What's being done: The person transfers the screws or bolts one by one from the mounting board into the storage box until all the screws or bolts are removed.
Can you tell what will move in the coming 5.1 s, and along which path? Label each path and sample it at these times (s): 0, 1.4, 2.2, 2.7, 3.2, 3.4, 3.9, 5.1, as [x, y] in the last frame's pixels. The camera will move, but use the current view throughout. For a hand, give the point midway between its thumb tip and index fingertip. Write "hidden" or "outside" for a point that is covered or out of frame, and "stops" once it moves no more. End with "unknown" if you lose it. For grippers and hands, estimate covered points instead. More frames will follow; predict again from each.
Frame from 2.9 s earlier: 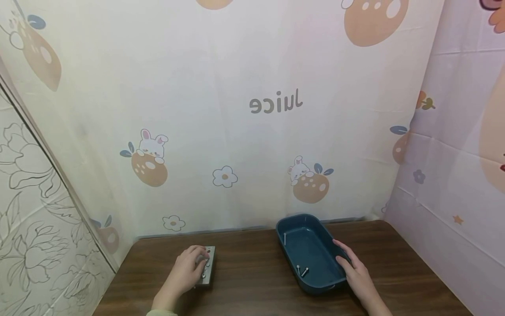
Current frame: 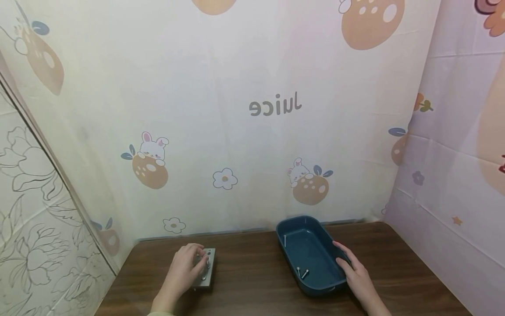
small silver screw: [208, 259] [215, 250] [233, 245] [247, 245] [260, 245] [267, 246] [281, 247] [301, 258]
left hand: [213, 260] [221, 249] [238, 242] [252, 242] [266, 242] [272, 243] [286, 244] [307, 257]

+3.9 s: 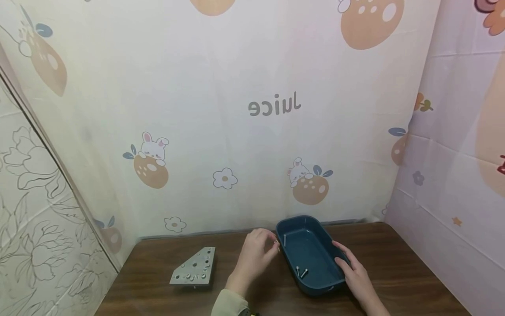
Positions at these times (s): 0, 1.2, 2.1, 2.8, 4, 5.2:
small silver screw: [279, 247] [298, 258] [303, 261] [312, 281] stops
left hand: [284, 244] [306, 257] [311, 261] [312, 262] [308, 262] [264, 256]

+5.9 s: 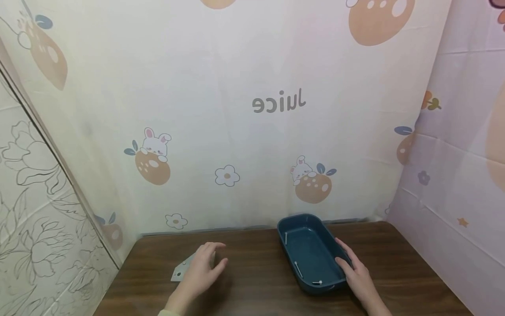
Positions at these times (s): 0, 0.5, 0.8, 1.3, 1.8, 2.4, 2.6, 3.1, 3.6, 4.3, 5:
left hand: [234, 255] [205, 256] [197, 258] [195, 263] [194, 268] [195, 272] [196, 274] stops

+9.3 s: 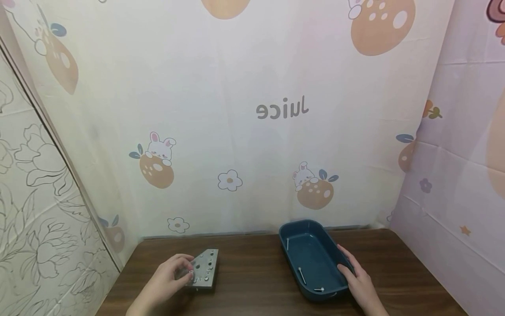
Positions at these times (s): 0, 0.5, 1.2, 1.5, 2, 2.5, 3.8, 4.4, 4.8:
small silver screw: [193, 275] [193, 274] [193, 272] [193, 272] [194, 270] [194, 268] [233, 253] [252, 248] [264, 246]
left hand: [199, 276] [199, 276] [199, 274] [199, 273] [200, 271] [201, 269] [240, 254] [259, 248] [272, 244]

